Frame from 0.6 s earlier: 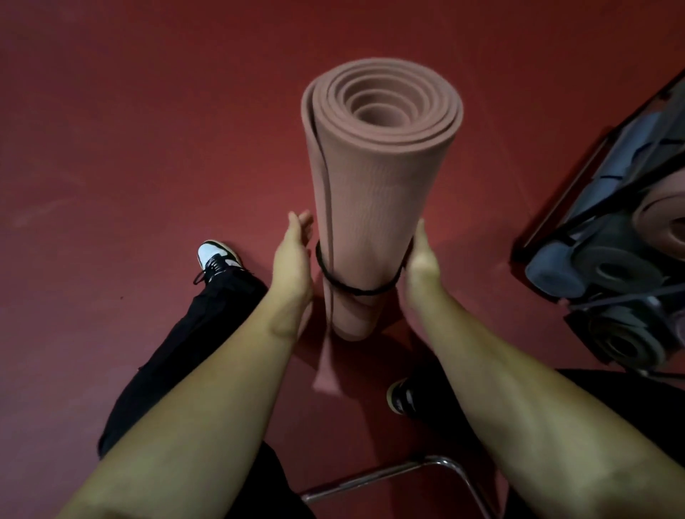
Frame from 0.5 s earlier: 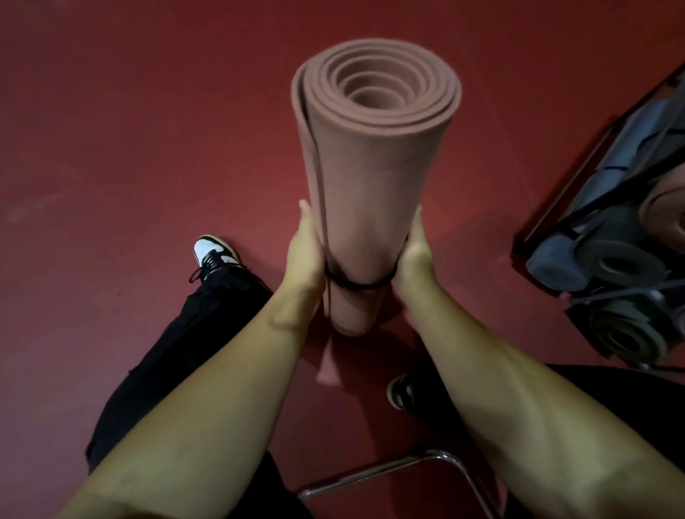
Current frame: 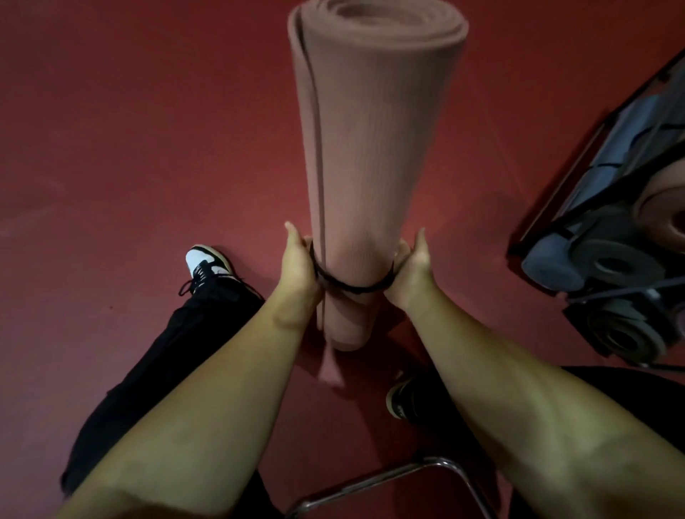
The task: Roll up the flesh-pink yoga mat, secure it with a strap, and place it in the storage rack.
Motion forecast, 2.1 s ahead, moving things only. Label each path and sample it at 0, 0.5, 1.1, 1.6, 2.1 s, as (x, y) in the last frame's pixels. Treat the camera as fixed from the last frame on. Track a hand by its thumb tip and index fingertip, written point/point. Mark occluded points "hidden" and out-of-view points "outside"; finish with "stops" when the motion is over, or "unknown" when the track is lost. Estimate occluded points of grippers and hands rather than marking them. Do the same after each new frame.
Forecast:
rolled flesh-pink yoga mat with black strap: (362, 198) (438, 166) outside outside outside
left hand: (293, 221)/(338, 233) (471, 187)/(389, 182) unknown
right hand: (424, 230)/(380, 231) (472, 204)/(459, 201) unknown

